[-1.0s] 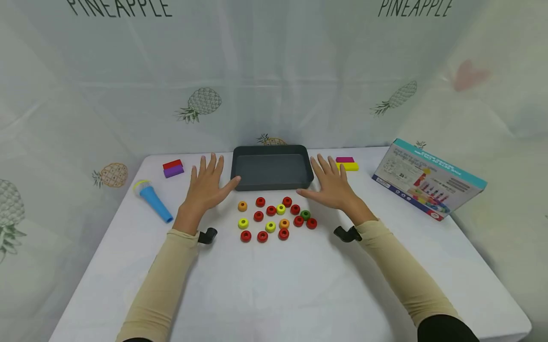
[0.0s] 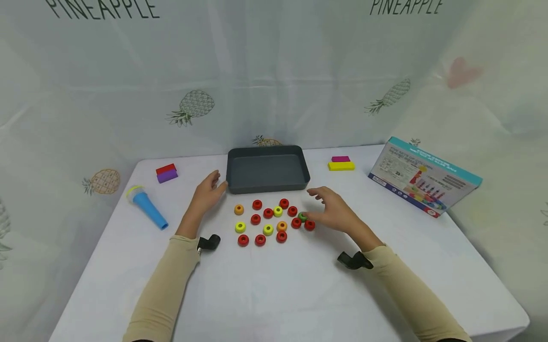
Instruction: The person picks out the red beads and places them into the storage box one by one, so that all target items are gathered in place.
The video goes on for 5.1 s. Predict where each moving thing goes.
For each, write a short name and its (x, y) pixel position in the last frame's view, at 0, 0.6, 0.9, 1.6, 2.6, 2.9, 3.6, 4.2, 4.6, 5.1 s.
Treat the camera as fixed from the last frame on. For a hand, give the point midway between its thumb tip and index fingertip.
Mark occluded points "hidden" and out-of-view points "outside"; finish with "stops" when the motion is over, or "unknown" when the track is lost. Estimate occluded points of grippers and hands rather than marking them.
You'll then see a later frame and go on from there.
red bead: (309, 225) (309, 225) (309, 225) (309, 225) (289, 179) (285, 173) (285, 178) stops
right hand: (308, 204) (312, 223) (314, 228) (312, 228) (291, 181) (288, 175) (289, 178) (290, 177) (291, 176) (295, 203)

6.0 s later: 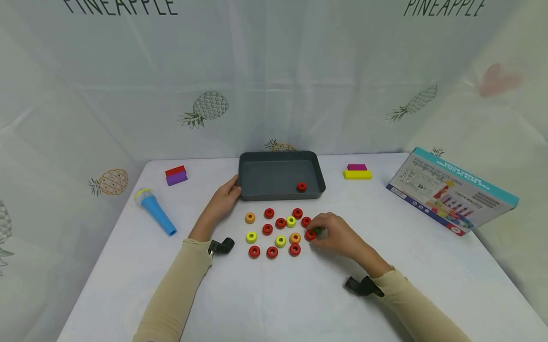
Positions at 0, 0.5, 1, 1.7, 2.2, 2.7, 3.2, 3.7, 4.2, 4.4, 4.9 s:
red bead: (310, 236) (309, 235) (309, 217) (303, 185) (301, 176) stops
right hand: (310, 240) (309, 238) (311, 220) (306, 188) (302, 177) (300, 177) (301, 178) (304, 177) (306, 186) (304, 196) (306, 215)

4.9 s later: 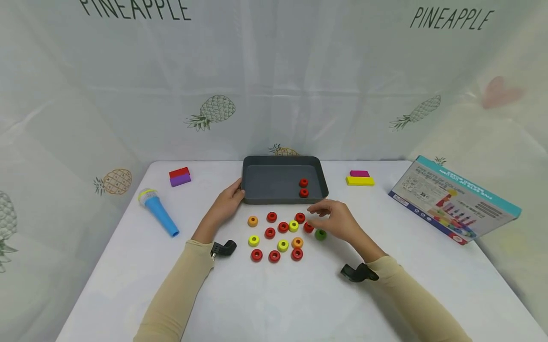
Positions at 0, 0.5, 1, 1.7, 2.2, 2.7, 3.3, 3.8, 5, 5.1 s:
red bead: (308, 227) (308, 227) (308, 227) (309, 216) (307, 195) (305, 178) (301, 173) stops
right hand: (310, 219) (311, 229) (311, 229) (312, 218) (311, 197) (308, 179) (305, 173) (304, 174) (308, 172) (309, 172)

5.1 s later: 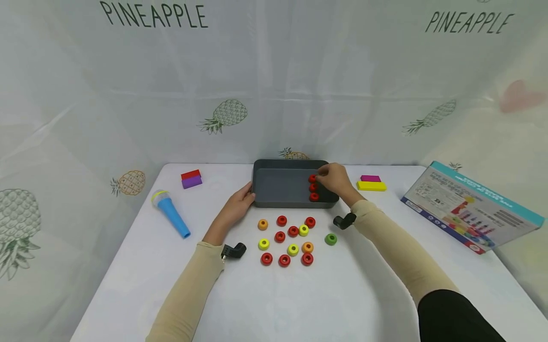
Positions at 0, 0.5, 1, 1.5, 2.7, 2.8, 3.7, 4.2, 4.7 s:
red bead: (310, 222) (310, 222) (310, 222) (310, 221) (309, 207) (308, 204) (299, 192) stops
right hand: (319, 175) (322, 188) (313, 218) (311, 224) (309, 210) (308, 206) (301, 193) stops

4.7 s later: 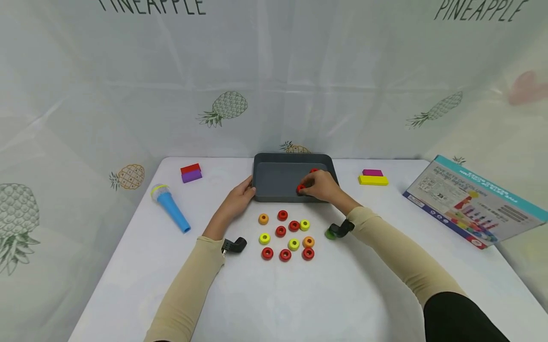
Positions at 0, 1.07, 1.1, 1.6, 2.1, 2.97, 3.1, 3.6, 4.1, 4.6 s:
red bead: (308, 254) (308, 254) (308, 254) (308, 254) (308, 254) (307, 244) (306, 238) (304, 211) (306, 186) (304, 179)
right hand: (302, 189) (306, 220) (306, 222) (313, 252) (311, 260) (309, 249) (308, 242) (307, 214) (306, 190) (306, 181)

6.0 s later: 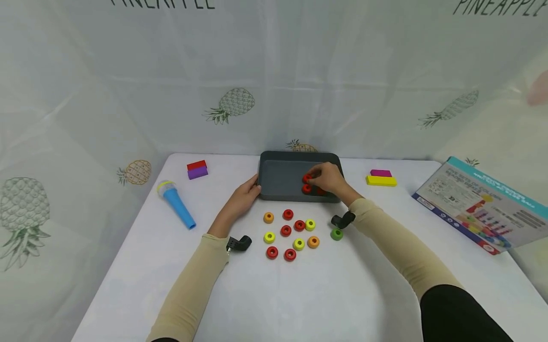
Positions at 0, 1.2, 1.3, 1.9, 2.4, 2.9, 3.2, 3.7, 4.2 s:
red bead: (299, 225) (299, 225) (299, 225) (299, 225) (299, 225) (299, 225) (300, 220) (304, 196) (308, 177)
right hand: (310, 178) (308, 193) (307, 198) (300, 224) (300, 229) (300, 229) (301, 224) (305, 199) (310, 177)

